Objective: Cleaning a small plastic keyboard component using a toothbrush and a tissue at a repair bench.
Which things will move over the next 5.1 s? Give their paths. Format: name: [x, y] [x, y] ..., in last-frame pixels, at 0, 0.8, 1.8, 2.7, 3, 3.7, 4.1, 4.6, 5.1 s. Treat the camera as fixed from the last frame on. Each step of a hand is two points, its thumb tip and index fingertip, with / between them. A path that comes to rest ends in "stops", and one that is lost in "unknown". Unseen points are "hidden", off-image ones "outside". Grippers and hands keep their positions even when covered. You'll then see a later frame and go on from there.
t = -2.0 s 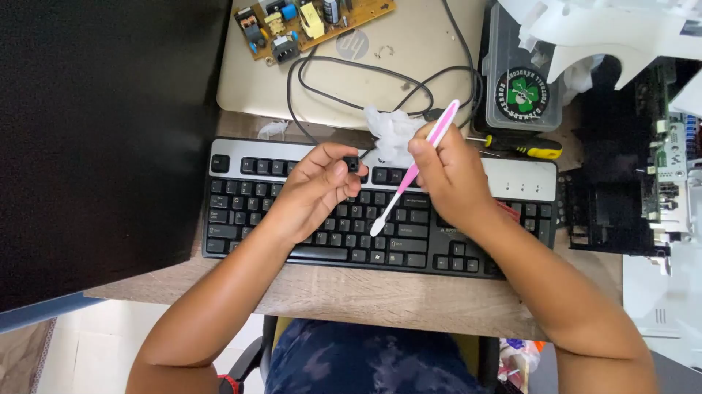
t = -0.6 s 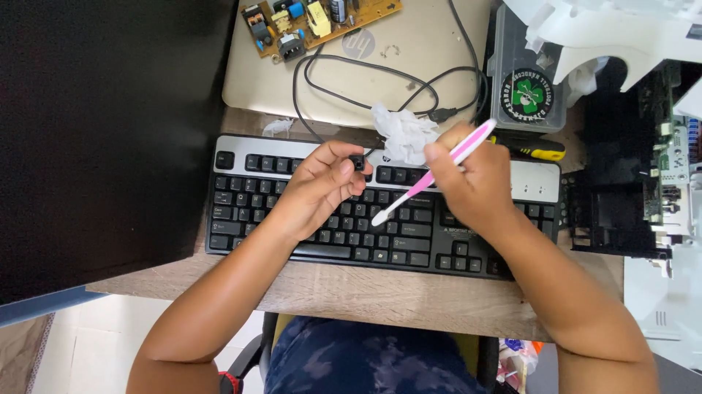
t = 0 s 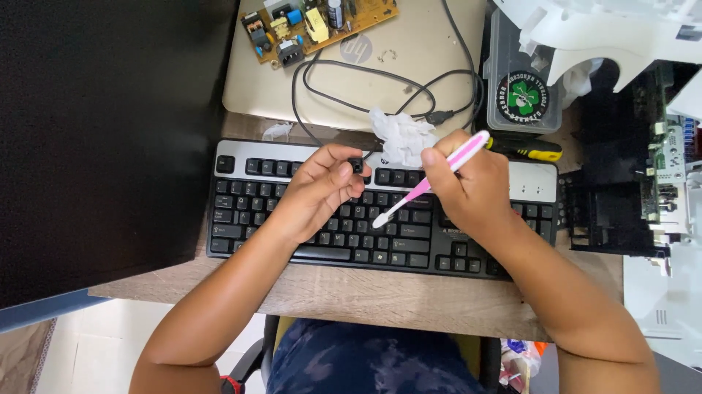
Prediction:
pink and white toothbrush: [431, 181] [420, 190] [418, 188] [431, 183] [423, 201] [428, 182] [444, 177] [426, 184] [429, 221]
left hand: [347, 166]/[359, 156] [347, 166]/[360, 154] [347, 167]/[360, 153] [354, 171]/[367, 152] [354, 178]/[364, 161] [350, 170]/[364, 156] stops
right hand: [426, 150]/[435, 172] [412, 162]/[425, 182] [408, 163]/[419, 181] [419, 164]/[428, 182] [425, 187]/[426, 196] [444, 139]/[437, 163] [463, 136]/[452, 160] [440, 147]/[432, 167] [432, 204]/[457, 217]

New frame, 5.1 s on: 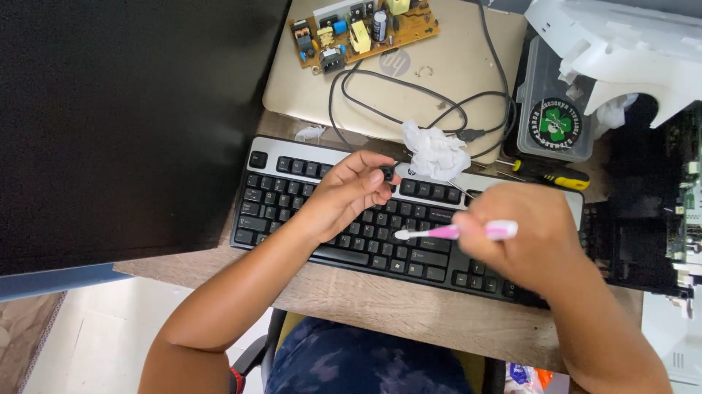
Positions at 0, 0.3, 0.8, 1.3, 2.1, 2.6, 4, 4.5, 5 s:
pink and white toothbrush: [453, 232] [448, 241] [455, 233] [436, 272] [444, 271] [440, 282] [470, 196] [413, 177] [417, 182]
right hand: [459, 216]/[481, 231] [447, 244]/[457, 250] [458, 225]/[474, 236] [419, 276]/[469, 287] [428, 271]/[476, 288] [417, 289]/[469, 306] [479, 179]/[466, 181] [400, 156]/[408, 160] [412, 156]/[418, 161]

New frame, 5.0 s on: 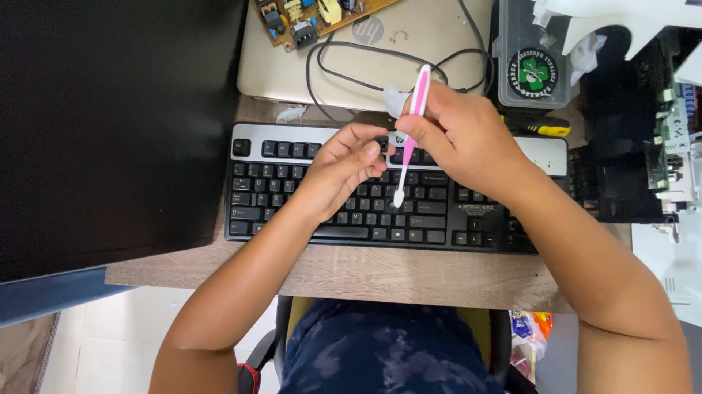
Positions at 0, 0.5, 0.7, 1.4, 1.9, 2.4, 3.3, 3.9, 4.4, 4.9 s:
pink and white toothbrush: [411, 138] [419, 137] [404, 163] [421, 147] [426, 137] [431, 137] [429, 121] [461, 204] [469, 223] [492, 212]
crumpled white tissue: [397, 106] [397, 106] [397, 106] [397, 106] [397, 106] [416, 119] [401, 134] [412, 136] stops
right hand: [403, 111]/[409, 117] [414, 111]/[423, 117] [391, 154]/[405, 151] [405, 126]/[416, 124] [428, 104]/[433, 113] [436, 98]/[433, 114] [425, 97]/[430, 109] [456, 206]/[465, 218] [471, 234]/[464, 231] [511, 205]/[493, 213]

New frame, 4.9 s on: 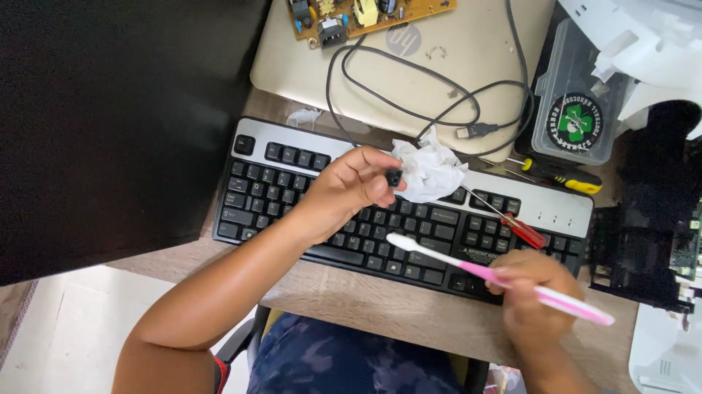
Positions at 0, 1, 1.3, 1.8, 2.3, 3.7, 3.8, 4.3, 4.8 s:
pink and white toothbrush: [497, 277] [518, 227] [475, 234] [447, 241] [466, 236] [460, 241] [455, 236] stops
small black keycap: [394, 177] [396, 192] [392, 190] [392, 189] [396, 191] [390, 190] [388, 188] [387, 183] [393, 183]
left hand: [384, 184]/[395, 168] [395, 206]/[401, 181] [392, 206]/[398, 179] [395, 207]/[395, 180] [394, 205]/[396, 181] [394, 207]/[383, 184] [394, 205]/[385, 181] [393, 201]/[386, 178] [393, 196]/[392, 164]
right hand: [520, 276]/[497, 277] [524, 261]/[509, 255] [482, 257]/[480, 225] [455, 267]/[451, 233] [465, 256]/[465, 231] [460, 256]/[457, 234] [458, 250]/[450, 227] [459, 250]/[450, 228] [457, 255]/[454, 231]

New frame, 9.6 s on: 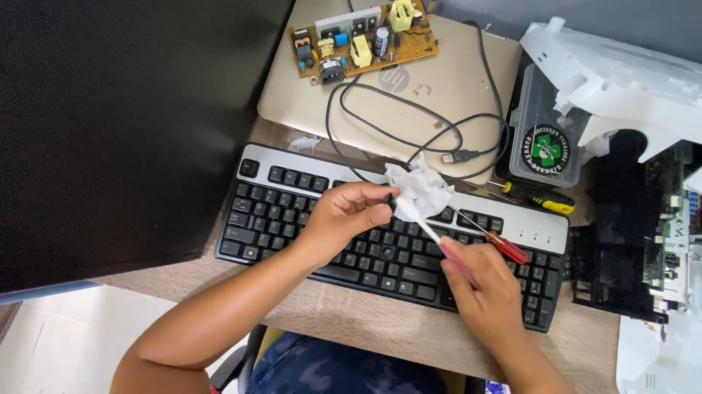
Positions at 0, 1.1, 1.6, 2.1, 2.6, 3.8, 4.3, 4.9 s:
left hand: [388, 213]/[394, 191] [374, 188]/[393, 199] [373, 188]/[393, 198] [375, 189]/[393, 198] [376, 190]/[393, 199] [393, 212]/[398, 187] [393, 213]/[396, 188] [384, 201]/[391, 185]
right hand: [446, 265]/[444, 241] [451, 262]/[451, 239] [448, 264]/[446, 242] [446, 265]/[442, 239] [447, 264]/[444, 240] [447, 269]/[447, 245] [458, 257]/[460, 235] [442, 263]/[442, 243]

